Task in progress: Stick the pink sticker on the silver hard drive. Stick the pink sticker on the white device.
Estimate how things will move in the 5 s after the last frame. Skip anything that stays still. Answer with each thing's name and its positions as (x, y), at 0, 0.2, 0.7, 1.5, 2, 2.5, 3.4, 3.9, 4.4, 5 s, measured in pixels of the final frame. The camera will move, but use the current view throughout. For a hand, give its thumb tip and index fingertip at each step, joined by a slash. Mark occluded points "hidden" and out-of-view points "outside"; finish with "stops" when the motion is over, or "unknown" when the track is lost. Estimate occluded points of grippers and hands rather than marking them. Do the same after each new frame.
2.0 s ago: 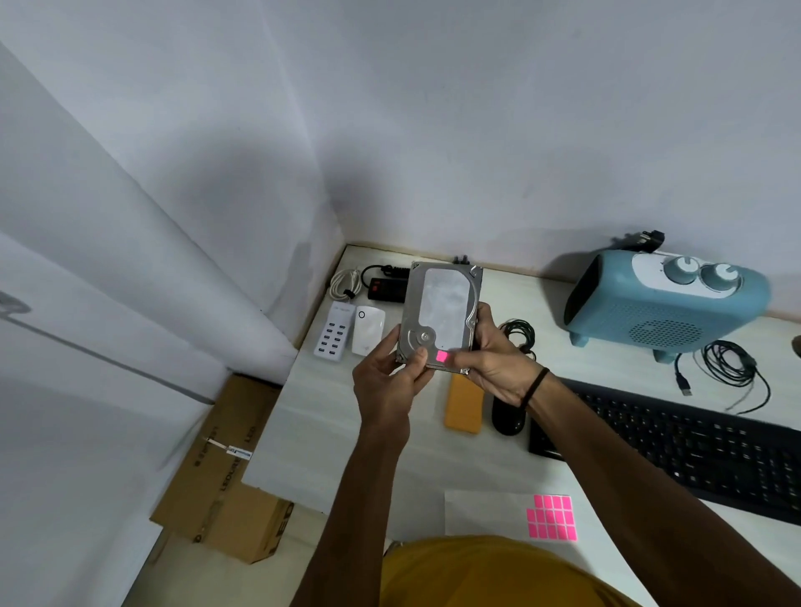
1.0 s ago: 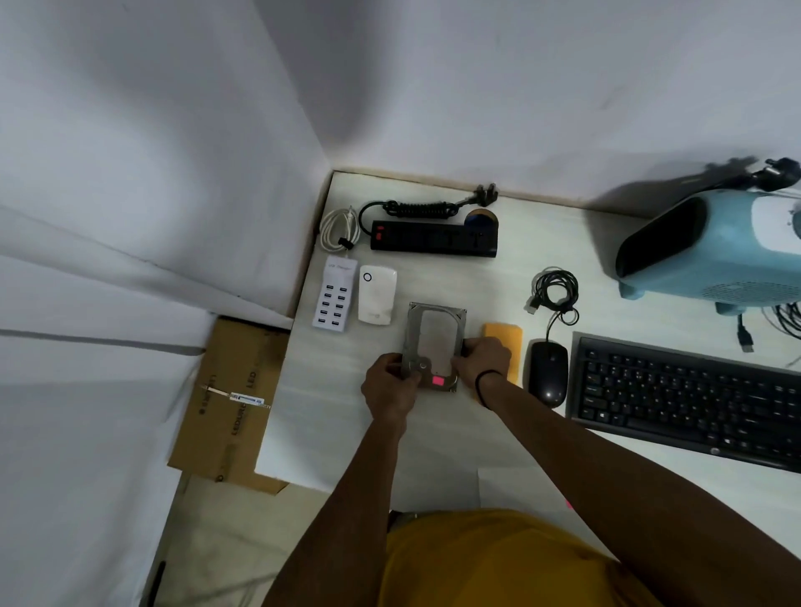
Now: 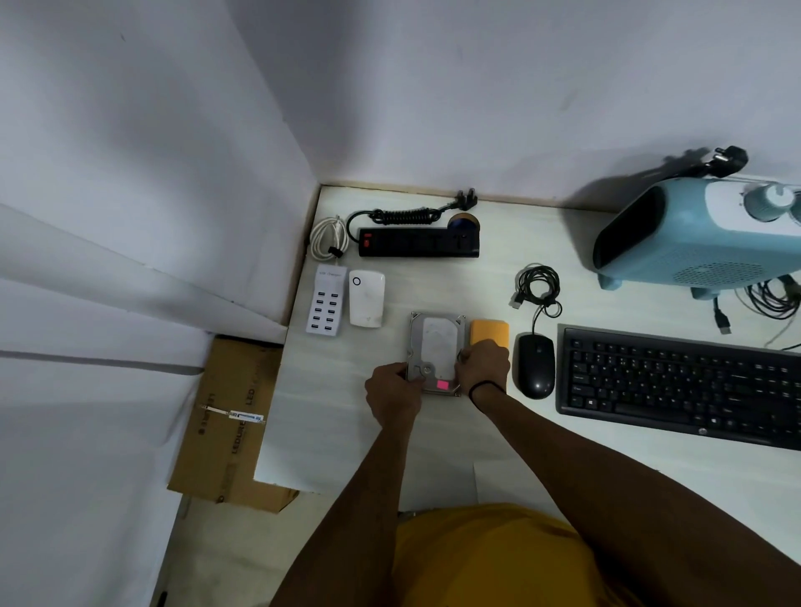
sheet of pink stickers: (513, 483) (513, 483) (513, 483) (541, 474) (591, 448) (600, 441) (531, 463) (524, 477) stops
small pink sticker: hidden hidden hidden hidden hidden hidden (625, 465) (542, 419) (424, 360) (439, 320)
left hand: (430, 377)/(415, 369) (430, 372)/(411, 363) (518, 413)/(514, 396) (543, 491)/(539, 461) (598, 450)/(603, 433) (612, 452)/(629, 433) (526, 461)/(531, 457) (501, 422)/(500, 421) (385, 344)/(374, 337) (393, 294)/(352, 277)
right hand: (463, 361)/(470, 359) (465, 360)/(465, 359) (537, 401)/(534, 391) (600, 503)/(595, 483) (623, 449)/(627, 434) (634, 446)/(642, 431) (625, 472)/(621, 469) (546, 422)/(542, 419) (428, 363)/(426, 359) (437, 329)/(443, 321)

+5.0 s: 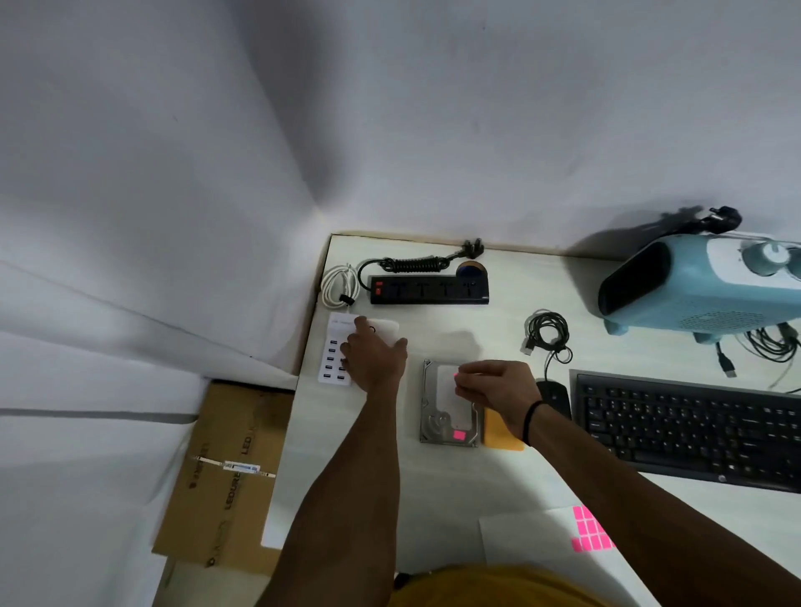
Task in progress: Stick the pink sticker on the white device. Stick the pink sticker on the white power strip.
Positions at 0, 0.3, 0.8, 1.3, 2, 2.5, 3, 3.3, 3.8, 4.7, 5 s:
white device with ring button: (382, 338) (395, 343) (469, 369) (503, 392) (470, 384) (396, 386) (394, 392) stops
small pink sticker: (458, 370) (455, 361) (489, 357) (524, 371) (482, 360) (404, 364) (402, 380) stops
left hand: (407, 342)/(366, 325) (423, 334)/(380, 325) (494, 377)/(463, 331) (516, 374)/(500, 344) (462, 356)/(462, 335) (399, 369)/(390, 358) (393, 385)/(386, 374) (393, 385)/(386, 374) (381, 384)/(361, 363) (575, 558)/(556, 504) (565, 551)/(555, 515)
right hand: (457, 380)/(461, 371) (458, 369)/(459, 360) (497, 361)/(508, 337) (519, 368)/(575, 353) (486, 363)/(491, 349) (423, 382)/(416, 364) (413, 392)/(410, 377) (412, 394)/(412, 380) (438, 392)/(428, 377) (641, 588)/(612, 547) (627, 590)/(612, 545)

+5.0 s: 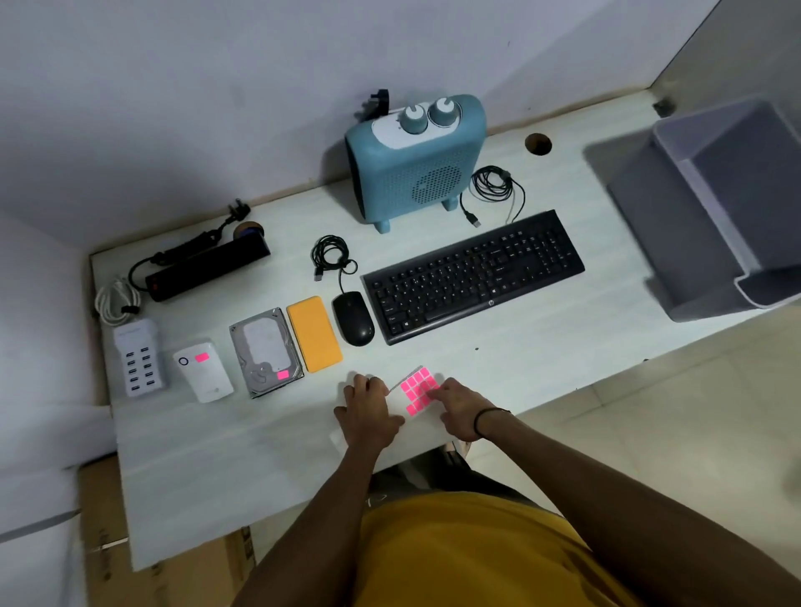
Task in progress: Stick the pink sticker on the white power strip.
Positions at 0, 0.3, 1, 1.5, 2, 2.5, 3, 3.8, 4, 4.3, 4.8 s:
sheet of pink stickers: (389, 408) (395, 393) (374, 336) (366, 346) (369, 349) (368, 402) (374, 422) stops
small pink sticker: hidden hidden (374, 306) (369, 315) (374, 316) (420, 348) (386, 352) (138, 422) (98, 441) (37, 471) (31, 469)
left hand: (399, 416)/(383, 394) (401, 384)/(398, 376) (370, 339)/(371, 320) (364, 345)/(371, 326) (368, 347)/(373, 329) (365, 411)/(367, 391) (377, 356)/(377, 350) (131, 434)/(131, 426) (70, 450)/(66, 445) (34, 477)/(37, 474) (36, 469)/(23, 467)
right hand: (443, 416)/(432, 392) (433, 393)/(426, 380) (377, 327)/(377, 309) (370, 323)/(371, 314) (377, 320)/(377, 320) (419, 351)/(422, 349) (389, 355)/(386, 352) (164, 396)/(166, 404) (107, 387)/(120, 389) (92, 374)/(125, 331) (87, 371)/(125, 330)

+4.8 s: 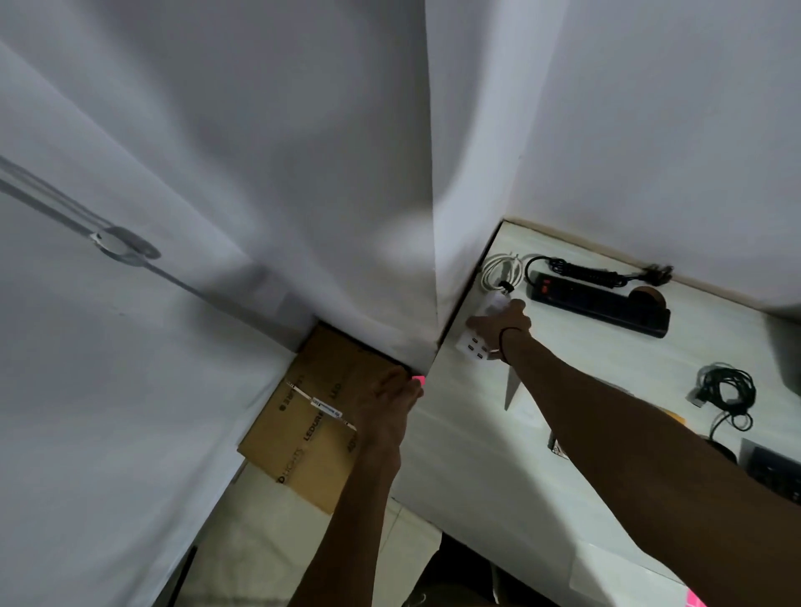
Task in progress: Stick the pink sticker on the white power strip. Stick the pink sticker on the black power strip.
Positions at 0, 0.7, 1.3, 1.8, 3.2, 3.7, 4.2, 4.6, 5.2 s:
white USB power strip: (483, 325) (533, 371) (575, 424) (580, 436) (477, 364) (487, 371) (488, 371) (485, 378) (485, 378)
small pink sticker: (419, 380) (531, 349) (606, 399) (598, 401) hidden hidden hidden hidden hidden
left hand: (423, 385)/(415, 374) (527, 357)/(524, 343) (607, 395)/(558, 375) (581, 408)/(577, 387) (506, 389)/(468, 355) (506, 392)/(476, 365) (509, 393)/(477, 354) (587, 412)/(581, 378) outside/(670, 561)
right hand: (468, 322)/(501, 308) (550, 393)/(532, 326) (598, 455)/(596, 379) (609, 403)/(594, 383) (516, 304)/(523, 307) (521, 312)/(529, 308) (544, 325)/(549, 314) (624, 389)/(623, 374) outside

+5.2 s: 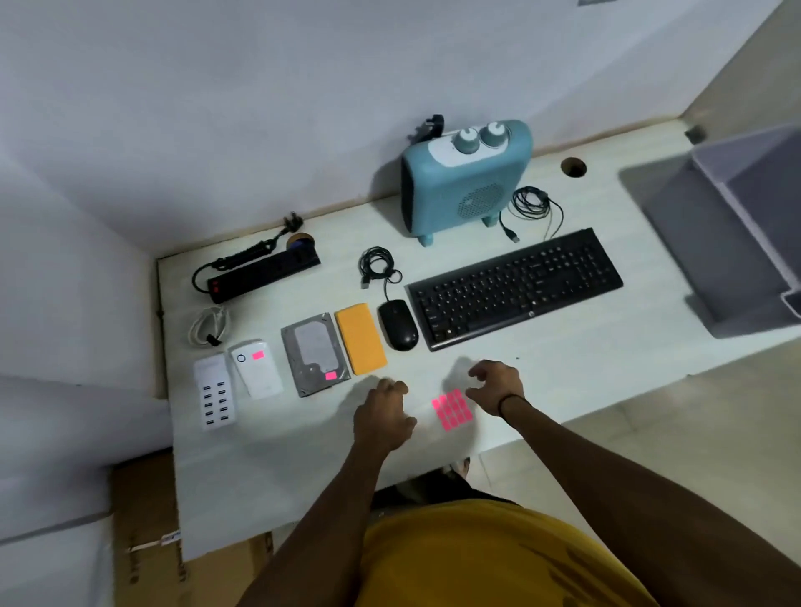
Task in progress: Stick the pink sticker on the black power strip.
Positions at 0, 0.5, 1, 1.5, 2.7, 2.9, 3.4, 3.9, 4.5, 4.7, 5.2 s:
sheet of pink stickers: (423, 423) (417, 423) (418, 386) (393, 360) (376, 413) (373, 425) (368, 407) stops
black power strip: (263, 273) (263, 273) (263, 273) (263, 273) (263, 273) (263, 273) (263, 273) (261, 268) (268, 261) (252, 234) (232, 249)
small pink sticker: hidden hidden hidden (370, 329) (400, 350) (393, 355) (328, 319) (280, 251) (291, 236) (289, 203) (237, 190)
left hand: (416, 423)/(404, 394) (420, 429)/(414, 408) (410, 385)/(411, 357) (375, 349)/(370, 340) (366, 401)/(376, 394) (365, 406)/(368, 400) (307, 334)/(310, 336) (264, 274)/(249, 239) (278, 277)/(260, 243) (258, 230)/(253, 216) (225, 240)/(272, 224)
right hand: (467, 397)/(472, 381) (467, 410)/(480, 394) (417, 366)/(418, 351) (379, 341)/(376, 329) (403, 354)/(402, 356) (396, 360)/(394, 359) (327, 320)/(327, 317) (279, 252)/(281, 252) (294, 237)/(293, 236) (295, 207)/(292, 206) (241, 196)/(239, 190)

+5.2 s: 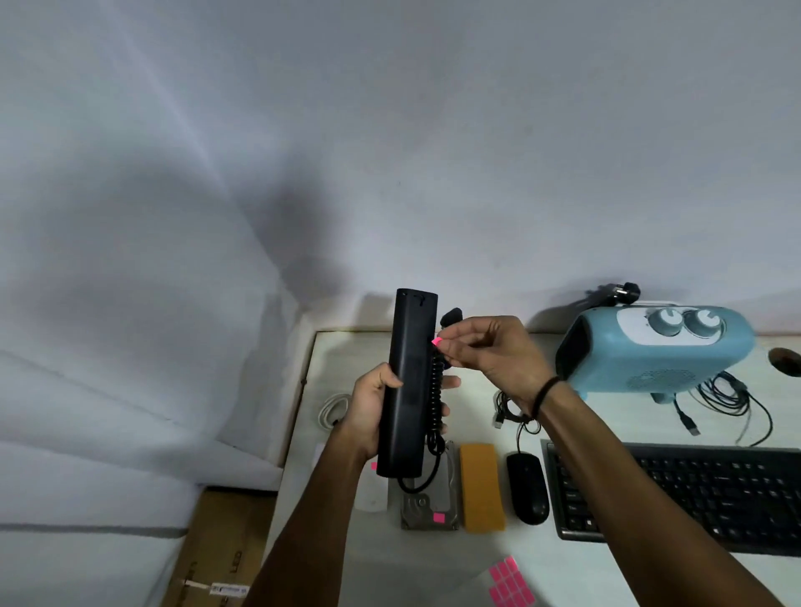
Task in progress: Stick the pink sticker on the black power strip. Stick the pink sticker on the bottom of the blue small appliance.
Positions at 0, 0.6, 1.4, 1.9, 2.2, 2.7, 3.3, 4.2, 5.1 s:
black power strip: (407, 383) (408, 399) (399, 411) (400, 424) (410, 408) (378, 361) (368, 360) (365, 363) (373, 379)
small pink sticker: (437, 340) (414, 346) (412, 350) (417, 371) (440, 404) hidden hidden hidden hidden
left hand: (408, 379)/(449, 370) (418, 413)/(443, 377) (414, 346)/(443, 380) (427, 386)/(435, 377) (431, 415)/(428, 380) (393, 374)/(404, 345) (381, 370)/(389, 350) (391, 381)/(404, 356) outside/(468, 555)
right hand: (439, 347)/(438, 341) (412, 349)/(425, 336) (407, 354)/(424, 363) (446, 317)/(442, 354) (428, 357)/(432, 385) (409, 365)/(406, 361) (396, 378)/(403, 361) (414, 386)/(421, 360) outside/(524, 588)

